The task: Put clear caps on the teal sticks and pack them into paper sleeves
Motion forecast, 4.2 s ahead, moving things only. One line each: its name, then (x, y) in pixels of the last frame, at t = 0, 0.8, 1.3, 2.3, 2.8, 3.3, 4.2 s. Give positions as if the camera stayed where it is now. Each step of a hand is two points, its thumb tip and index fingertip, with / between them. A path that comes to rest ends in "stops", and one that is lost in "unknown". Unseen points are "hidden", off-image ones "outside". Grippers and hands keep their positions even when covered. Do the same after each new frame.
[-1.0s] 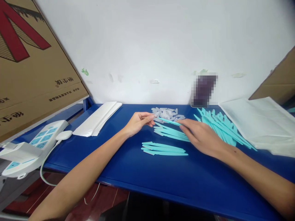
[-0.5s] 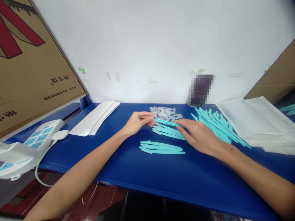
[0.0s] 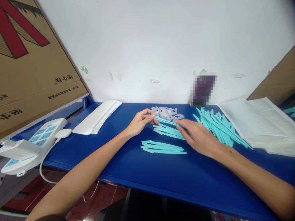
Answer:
left hand: (157, 115)/(154, 117) (154, 115)/(153, 109) (155, 116)/(157, 115) (152, 112)/(147, 121) (154, 119)/(159, 117) (150, 114)/(154, 118) (150, 122)/(154, 120)
right hand: (178, 127)/(172, 125) (181, 126)/(175, 123) (181, 126)/(175, 124) (173, 130)/(170, 132) (171, 138)/(170, 134) (169, 146)/(172, 150) (171, 143)/(173, 145)

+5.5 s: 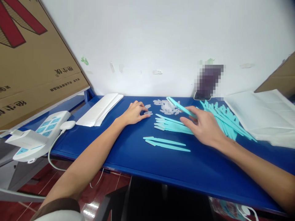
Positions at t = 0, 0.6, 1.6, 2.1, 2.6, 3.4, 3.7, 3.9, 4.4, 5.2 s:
small bunch of teal sticks: (182, 108) (178, 111) (176, 111) (171, 116) (171, 117) hidden hidden hidden hidden hidden
pair of teal sticks: (167, 144) (167, 144) (167, 144) (167, 144) (167, 144) (167, 144) (167, 144) (167, 144) (168, 144) (170, 122)
clear plastic cap: (149, 113) (150, 114) (151, 114) (155, 113) (159, 115) hidden hidden hidden hidden hidden
few clear plastic caps: (147, 106) (147, 106) (147, 106) (147, 106) (147, 106) (147, 106) (147, 106) (147, 107) (149, 111) (148, 115)
left hand: (151, 116)/(149, 112) (151, 116)/(149, 115) (151, 115)/(151, 115) (154, 114)/(154, 114) (159, 117)/(161, 117) (149, 105)/(147, 108) (144, 104)/(144, 101) (148, 108)/(149, 104) (147, 112)/(149, 113) (148, 117)/(150, 115)
right hand: (180, 117)/(180, 113) (181, 117)/(178, 115) (183, 115)/(180, 118) (181, 119)/(174, 115) (180, 120)/(174, 116) (177, 124)/(177, 126) (175, 127)/(173, 126) (168, 140)/(172, 139) (171, 145)/(172, 145) (177, 125)/(170, 121)

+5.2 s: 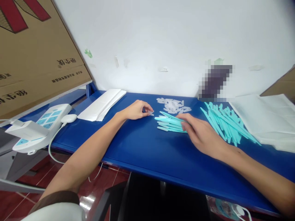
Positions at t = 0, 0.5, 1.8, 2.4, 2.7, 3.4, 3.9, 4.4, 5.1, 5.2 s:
pair of teal sticks: (174, 121) (180, 115) (187, 112) (181, 114) (178, 116) (175, 116) (175, 112) (176, 112) (177, 116) (176, 117)
few clear plastic caps: (151, 113) (150, 111) (151, 105) (152, 104) (158, 106) (160, 107) (163, 107) (164, 107) (169, 114) (169, 114)
left hand: (151, 115)/(153, 113) (152, 109)/(154, 106) (153, 107)/(153, 104) (155, 102)/(153, 100) (161, 104)/(155, 103) (165, 103)/(160, 104) (167, 104)/(162, 104) (165, 104)/(162, 104) (170, 115)/(170, 113) (170, 116)/(170, 114)
right hand: (182, 124)/(174, 119) (183, 121)/(177, 117) (190, 117)/(181, 109) (186, 119)/(178, 113) (183, 121)/(175, 113) (185, 120)/(174, 112) (185, 119)/(176, 109) (186, 119)/(177, 109) (186, 122)/(175, 113) (186, 122)/(174, 113)

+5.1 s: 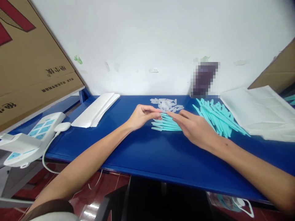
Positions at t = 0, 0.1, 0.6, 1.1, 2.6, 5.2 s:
bundle of capped teal sticks: (168, 125) (168, 125) (168, 125) (166, 123) (166, 107) hidden
white paper sleeve: (96, 110) (96, 110) (96, 110) (96, 110) (80, 61) hidden
left hand: (162, 115)/(162, 113) (161, 116)/(162, 114) (158, 114)/(157, 114) (152, 106)/(143, 117) (87, 76)/(104, 67) (214, 114)/(228, 114)
right hand: (178, 121)/(167, 113) (177, 121)/(167, 113) (170, 120)/(164, 117) (169, 122)/(165, 122) (168, 116)/(165, 111) unknown

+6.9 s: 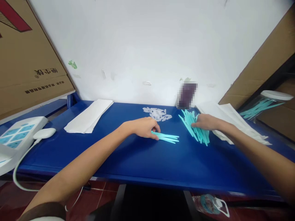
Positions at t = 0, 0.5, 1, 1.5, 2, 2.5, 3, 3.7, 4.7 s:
small bunch of teal sticks: (164, 137) (159, 138) (159, 138) (160, 138) (159, 137) (159, 140) (158, 143) stops
small bunch of teal sticks: (194, 125) (169, 126) (160, 133) (161, 133) (158, 131) (159, 131) (157, 131) stops
left hand: (159, 140)/(160, 135) (141, 116)/(142, 109) (150, 127)/(152, 120) (149, 142)/(161, 130) (151, 131)/(156, 127) (153, 128)/(155, 127) (149, 122)/(153, 124) (151, 126)/(154, 126) (150, 124)/(153, 124)
right hand: (190, 125)/(202, 126) (175, 130)/(183, 132) (164, 136)/(166, 132) (165, 134)/(170, 136) (164, 139)/(163, 139) (165, 145)/(160, 146) (163, 136)/(162, 137) (163, 138)/(160, 137) (162, 139)/(161, 141)

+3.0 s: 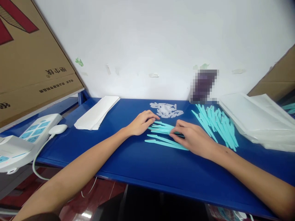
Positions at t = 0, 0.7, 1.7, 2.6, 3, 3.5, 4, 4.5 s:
small bunch of teal sticks: (164, 128) (164, 130) (164, 128) (168, 127) (173, 128) (171, 127) (175, 133) (175, 133)
left hand: (156, 118)/(160, 121) (158, 123)/(162, 122) (156, 120)/(160, 121) (156, 119)/(160, 122) (158, 122)/(162, 124) (158, 122)/(162, 122) (159, 125)/(163, 127) (146, 109)/(149, 114)
right hand: (172, 135)/(171, 135) (171, 137)/(168, 135) (170, 138)/(170, 140) (174, 132)/(175, 135) (175, 129)/(176, 127) (174, 128)/(174, 130) (200, 124)/(203, 129) (179, 128)/(179, 129)

